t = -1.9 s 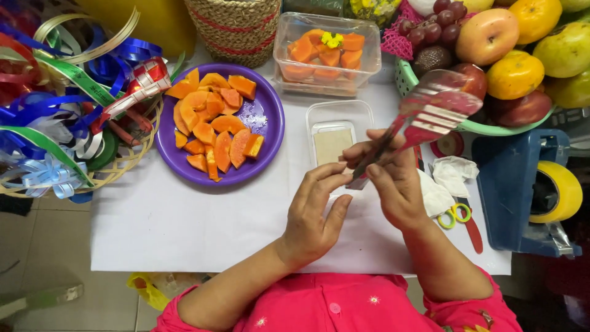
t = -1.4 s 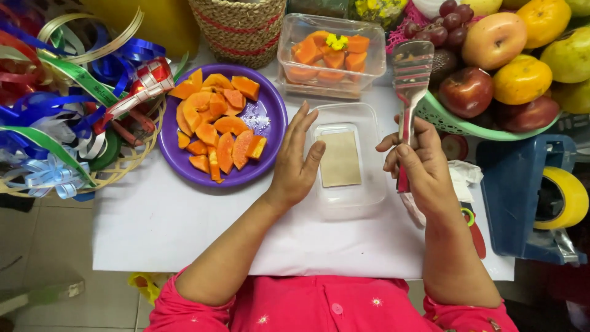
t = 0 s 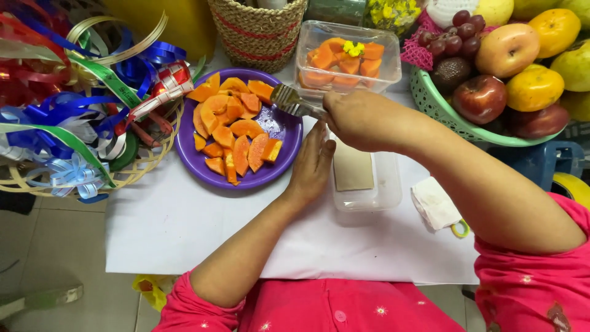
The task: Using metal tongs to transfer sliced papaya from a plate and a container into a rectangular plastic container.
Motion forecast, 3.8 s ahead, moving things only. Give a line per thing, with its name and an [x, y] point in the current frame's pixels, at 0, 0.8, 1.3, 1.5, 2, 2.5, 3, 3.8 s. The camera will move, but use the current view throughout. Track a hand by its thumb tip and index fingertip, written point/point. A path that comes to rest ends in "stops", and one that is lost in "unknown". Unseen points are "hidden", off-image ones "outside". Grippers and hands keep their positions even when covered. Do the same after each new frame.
metal tongs with red handle: [312, 110] [304, 106] [308, 114] [303, 113] [290, 103] [293, 107] [295, 109] [353, 120]
small papaya wedge: [261, 90] [261, 90] [261, 90] [261, 90] [259, 90] [258, 90] [257, 89] [301, 90]
left hand: [332, 139]/[322, 117] [332, 139]/[329, 115] [331, 143]/[330, 122] [331, 143]/[335, 123] [330, 141]/[335, 122] [332, 140]/[335, 120] [334, 144]/[334, 125] [341, 151]/[332, 127]
right hand: [324, 113]/[338, 115] [334, 130]/[329, 113] [321, 123]/[330, 119] [315, 123]/[323, 117] [312, 115]/[317, 117] [303, 117]/[313, 117] [310, 123]/[309, 120] [387, 146]/[370, 130]

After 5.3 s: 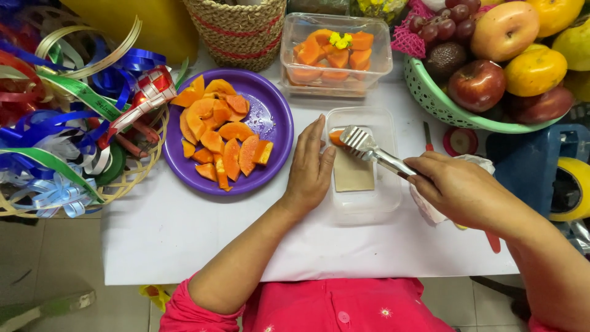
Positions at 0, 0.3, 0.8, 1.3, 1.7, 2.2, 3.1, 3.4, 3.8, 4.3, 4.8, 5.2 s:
metal tongs with red handle: [387, 159] [389, 156] [390, 155] [391, 149] [392, 150] [403, 149] [378, 153] [381, 157] [384, 131] [307, 120] [255, 99] [250, 102]
small papaya wedge: [338, 137] [338, 136] [337, 137] [338, 137] [339, 134] [342, 136] [336, 141] [337, 140] [334, 115] [258, 120] [240, 114] [240, 114]
left hand: [331, 149]/[321, 119] [331, 149]/[321, 119] [330, 148]/[321, 119] [329, 149]/[320, 119] [329, 148]/[320, 119] [328, 148]/[317, 116] [328, 150]/[321, 117] [329, 150]/[321, 117] [329, 151]/[316, 118] [330, 150]/[324, 132] [328, 145]/[331, 121] [326, 152]/[330, 142]
right hand: [415, 180]/[405, 172] [418, 174]/[407, 169] [419, 172]/[407, 162] [418, 164]/[408, 156] [424, 168]/[416, 161] [437, 167]/[426, 153] [405, 169]/[393, 161] [409, 177]/[394, 163] [423, 158]/[409, 140] [330, 131]/[328, 122] [290, 120]/[284, 107] [280, 112]/[267, 110]

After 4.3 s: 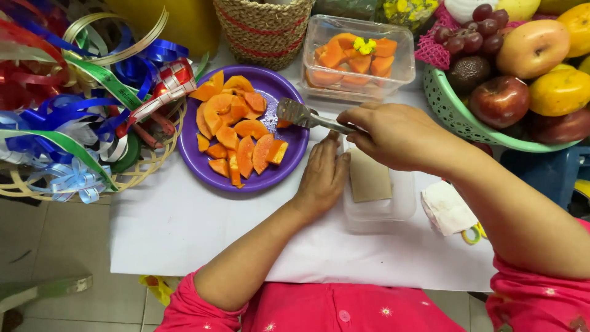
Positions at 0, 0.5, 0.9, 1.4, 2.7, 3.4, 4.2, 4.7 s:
metal tongs with red handle: [327, 123] [279, 99] [273, 101] [268, 95] [252, 75] [303, 120] [315, 139] [306, 146]
small papaya wedge: [284, 121] [272, 93] stops
papaya chunk with yellow rind: [277, 151] [277, 151] [277, 151] [277, 151] [277, 151] [277, 151] [283, 127] [282, 132]
left hand: [347, 155]/[342, 136] [344, 150]/[350, 125] [342, 156]/[347, 147] [340, 157]/[345, 152] [343, 157]/[339, 125] [345, 155]/[338, 124] [345, 156]/[344, 143] [344, 154]/[348, 153]
right hand: [351, 136]/[348, 127] [312, 122]/[307, 109] [302, 114]/[289, 110] [301, 107]/[284, 104] [276, 64]/[289, 74] [344, 116]/[340, 113] [349, 132]/[349, 133] [341, 145]/[338, 144]

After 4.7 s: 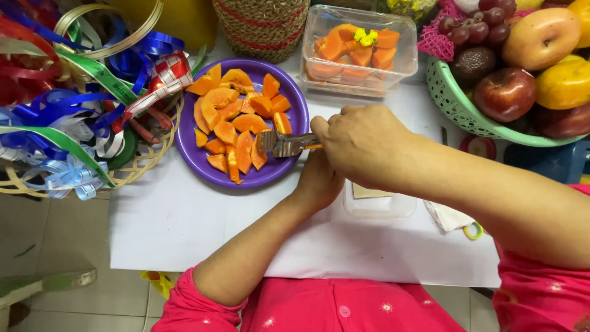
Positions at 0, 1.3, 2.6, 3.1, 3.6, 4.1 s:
metal tongs with red handle: [306, 141] [303, 146] [423, 148] [438, 168] [425, 171] [421, 179]
clear rectangular plastic container with brown card: [380, 186] [380, 186] [380, 186] [400, 160] [397, 162] [395, 162]
curved papaya slice: [259, 152] [260, 156] [364, 125] [382, 141] [371, 149] [369, 142]
left hand: [345, 149]/[350, 148] [355, 146]/[353, 153] [354, 157]/[351, 124] [395, 252]/[381, 199] [389, 235]/[370, 202] [380, 219]/[366, 206]
right hand: [342, 140]/[339, 138] [330, 149]/[329, 139] [471, 172]/[455, 152] [480, 189]/[467, 172] [458, 188]/[451, 176] [454, 201]/[463, 205]

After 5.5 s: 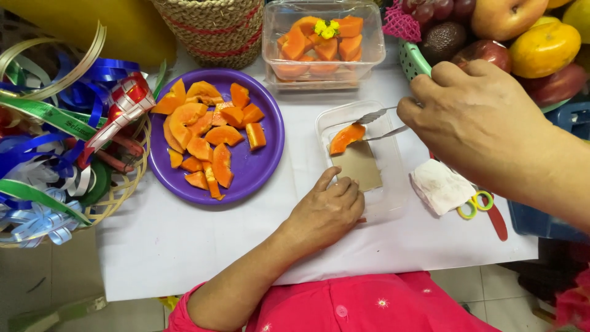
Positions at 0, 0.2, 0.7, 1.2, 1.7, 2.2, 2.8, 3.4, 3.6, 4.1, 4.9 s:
metal tongs with red handle: [392, 121] [398, 125] [399, 131] [406, 122] [372, 105] [291, 142] [268, 156] [260, 167] [262, 168] [262, 157] [288, 148]
curved papaya slice: [221, 165] [221, 165] [221, 165] [221, 165] [221, 165] [221, 165] [221, 165] [220, 167] [221, 166] [219, 166] [229, 155]
left hand: [365, 209]/[352, 199] [363, 208]/[352, 200] [364, 207]/[353, 198] [346, 189]/[348, 197] [387, 238]/[378, 200] [355, 190]/[350, 160] [326, 159]/[325, 138] [319, 158]/[316, 138] [319, 160]/[316, 140] [336, 160]/[330, 137] [333, 158]/[316, 119]
right hand: [440, 118]/[434, 126] [437, 121]/[437, 130] [445, 127]/[443, 140] [441, 136]/[458, 115] [426, 125]/[421, 106] [323, 148]/[335, 137] [289, 148]/[292, 143] [280, 167]/[287, 163] [281, 172]/[287, 161] [283, 152]/[288, 153] [329, 143]/[327, 140]

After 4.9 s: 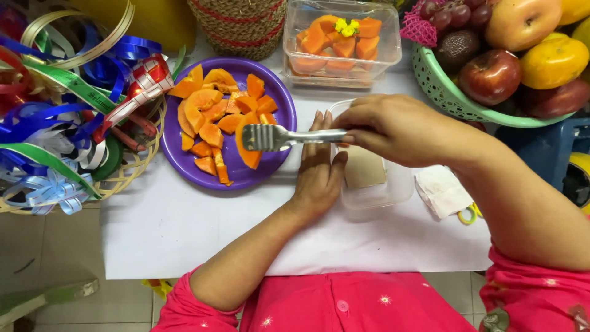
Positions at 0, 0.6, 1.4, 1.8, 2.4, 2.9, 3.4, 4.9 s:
metal tongs with red handle: [304, 137] [417, 180] [420, 193] [422, 172] [416, 142] [413, 141] [410, 138] [408, 151]
curved papaya slice: [245, 141] [362, 159] [362, 156] [359, 156] [362, 155] stops
left hand: [345, 152]/[331, 114] [337, 152]/[332, 119] [339, 153]/[332, 120] [337, 153]/[332, 119] [386, 215]/[375, 182] [394, 231]/[361, 198] [393, 233]/[360, 199] [389, 230]/[359, 200]
right hand: [345, 135]/[342, 133] [458, 200]/[446, 184] [451, 217]/[457, 208] [455, 195]/[456, 167] [468, 158]/[449, 143] [465, 148]/[445, 140] [457, 156]/[441, 137] [469, 167]/[442, 143]

